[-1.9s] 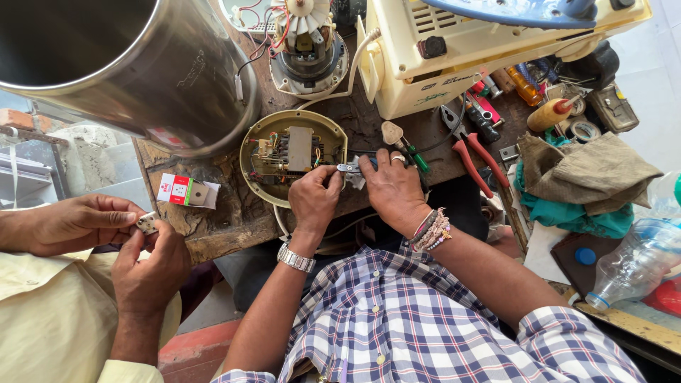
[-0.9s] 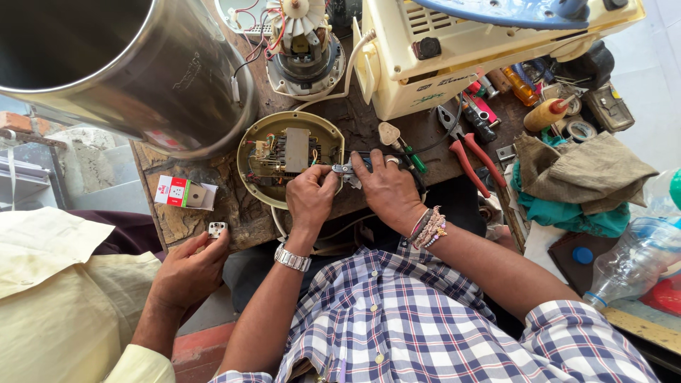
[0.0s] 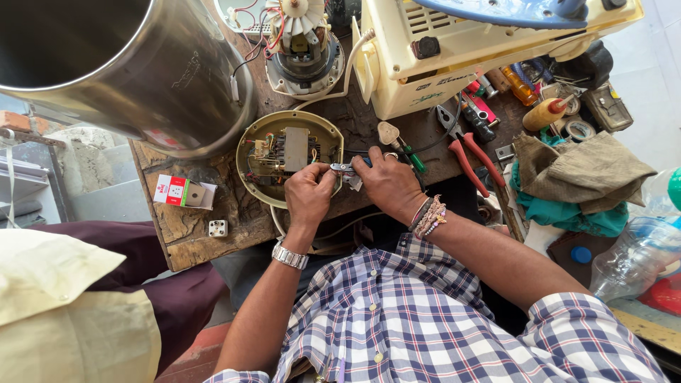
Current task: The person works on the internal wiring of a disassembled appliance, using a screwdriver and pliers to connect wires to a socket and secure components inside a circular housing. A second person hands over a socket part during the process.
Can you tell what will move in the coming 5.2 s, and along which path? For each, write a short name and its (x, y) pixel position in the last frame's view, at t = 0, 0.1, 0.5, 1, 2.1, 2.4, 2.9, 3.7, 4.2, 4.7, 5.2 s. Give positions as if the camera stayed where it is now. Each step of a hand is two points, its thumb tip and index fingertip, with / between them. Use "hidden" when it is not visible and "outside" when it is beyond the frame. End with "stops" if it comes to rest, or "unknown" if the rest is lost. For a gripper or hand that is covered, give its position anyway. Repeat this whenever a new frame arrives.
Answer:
blue-handled wire cutter pliers: (355, 166) (355, 166) (362, 164) (362, 160) (355, 165) (355, 165) (356, 162) (408, 149) stops
right hand: (368, 176)/(359, 160) (370, 175)/(360, 161) (373, 171)/(359, 158) (376, 177)/(359, 166) (368, 171)/(364, 165) (368, 173)/(365, 166) (366, 170)/(359, 152) (399, 170)/(401, 139) (346, 171)/(346, 165) (338, 168)/(342, 164) (354, 167)/(354, 158)

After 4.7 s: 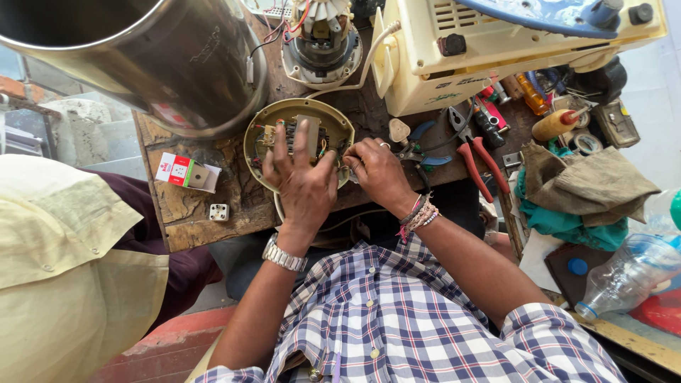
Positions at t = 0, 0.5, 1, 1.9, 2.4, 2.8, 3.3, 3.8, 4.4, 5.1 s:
left hand: (334, 169)/(332, 161) (344, 169)/(345, 166) (343, 161)/(338, 171) (342, 155)/(335, 163) (344, 156)/(338, 164) (341, 154)/(341, 159) (339, 154)/(336, 155) (333, 166)/(327, 167) (343, 157)/(337, 159) (346, 155)/(342, 158)
right hand: (345, 161)/(350, 158) (361, 162)/(361, 153) (354, 167)/(354, 157) (354, 158)/(354, 151) (351, 163)/(353, 158) (356, 159)/(354, 158) (352, 160)/(352, 161) (353, 166)/(355, 159) (351, 158)/(350, 156) (357, 160)/(356, 157)

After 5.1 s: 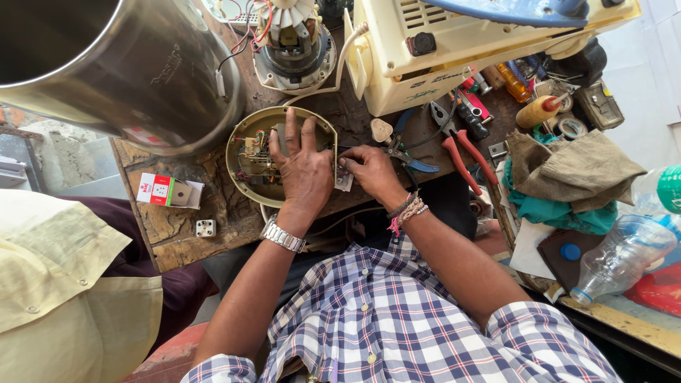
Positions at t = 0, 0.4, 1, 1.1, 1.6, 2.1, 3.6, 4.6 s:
right hand: (342, 162)/(341, 158) (351, 160)/(348, 145) (347, 166)/(342, 155) (347, 164)/(343, 152) (344, 169)/(342, 159) (339, 155)/(347, 156) (354, 160)/(348, 148) (354, 163)/(345, 151)

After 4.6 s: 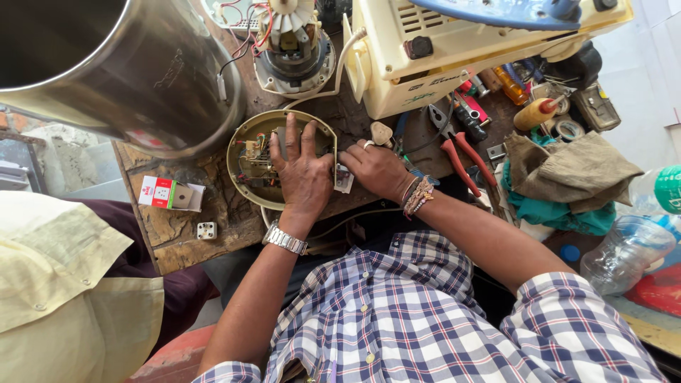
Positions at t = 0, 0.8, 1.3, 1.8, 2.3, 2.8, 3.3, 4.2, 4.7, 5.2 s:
blue-handled wire cutter pliers: (405, 159) (405, 159) (405, 159) (402, 155) (424, 157) (454, 121) (461, 114) stops
left hand: (329, 160)/(331, 163) (328, 159)/(329, 162) (326, 160)/(327, 163) (324, 164)/(325, 166) (295, 163)/(294, 155) (317, 160)/(313, 168) (317, 164)/(314, 173) (317, 167)/(316, 169) (316, 159)/(315, 167) (301, 136)/(304, 130)
right hand: (353, 165)/(344, 154) (353, 164)/(348, 154) (339, 163)/(344, 157) (408, 182)/(415, 163) (429, 189)/(435, 171) (430, 158)/(433, 151) (367, 171)/(367, 164) (368, 173)/(367, 165) (435, 160)/(437, 151) (459, 133)/(469, 117)

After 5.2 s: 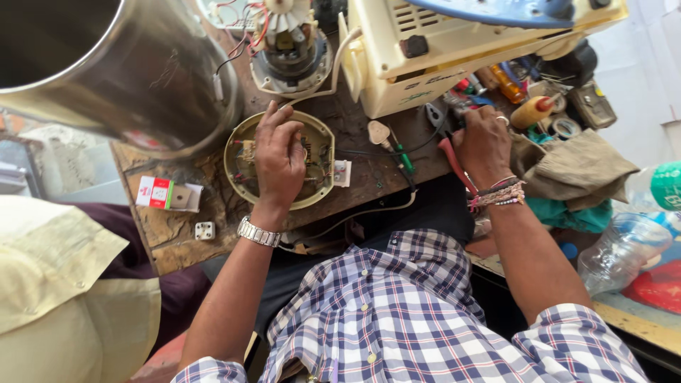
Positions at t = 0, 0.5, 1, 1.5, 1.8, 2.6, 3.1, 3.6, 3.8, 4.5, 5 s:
blue-handled wire cutter pliers: (460, 112) (457, 181) (381, 201) (355, 141) (345, 134) (343, 140) (345, 143) (345, 144) (349, 149) (344, 158) (341, 161)
left hand: (298, 135)/(301, 129) (351, 228)/(334, 191) (373, 232)/(379, 237) (317, 154)/(316, 163) (314, 156)/(318, 158) (309, 166)/(306, 170) (306, 163)/(306, 168) (306, 165)/(306, 167) (303, 159)/(306, 154) (319, 167)/(311, 165) (322, 165)/(313, 164)
right hand: (456, 132)/(466, 115) (443, 188)/(448, 175) (374, 209)/(358, 198) (368, 147)/(350, 120) (351, 157)/(338, 126) (338, 164)/(330, 134) (340, 160)/(334, 137) (341, 157)/(336, 141) (341, 164)/(333, 143) (347, 169)/(343, 149) (350, 170)/(344, 148)

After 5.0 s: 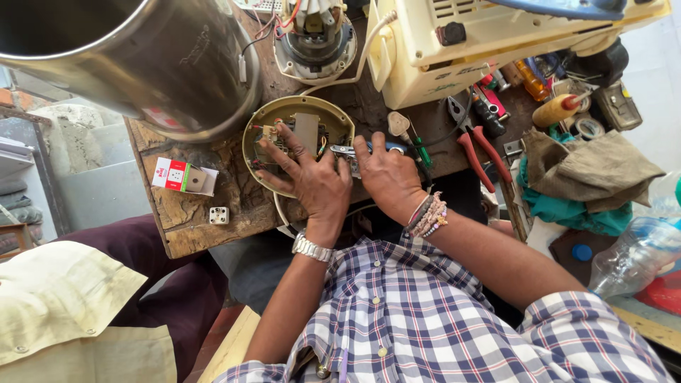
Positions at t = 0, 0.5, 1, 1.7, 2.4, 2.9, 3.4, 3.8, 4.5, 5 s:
blue-handled wire cutter pliers: (360, 151) (355, 156) (354, 153) (372, 149) (392, 151) (386, 134) (364, 114) (363, 124) (365, 135) (364, 136)
left hand: (339, 155)/(329, 154) (335, 148)/(336, 151) (336, 147)/(335, 149) (336, 150)/(335, 156) (330, 147)/(333, 148) (329, 145)/(330, 154) (330, 142)/(322, 146) (334, 139)/(325, 142) stops
right hand: (367, 161)/(363, 138) (355, 165)/(357, 147) (357, 166)/(358, 148) (360, 145)/(364, 134) (393, 162)/(393, 134) (402, 149)/(387, 120) (365, 143)/(353, 110) (354, 148)/(354, 121) (357, 145)/(355, 127) (358, 143)/(356, 126)

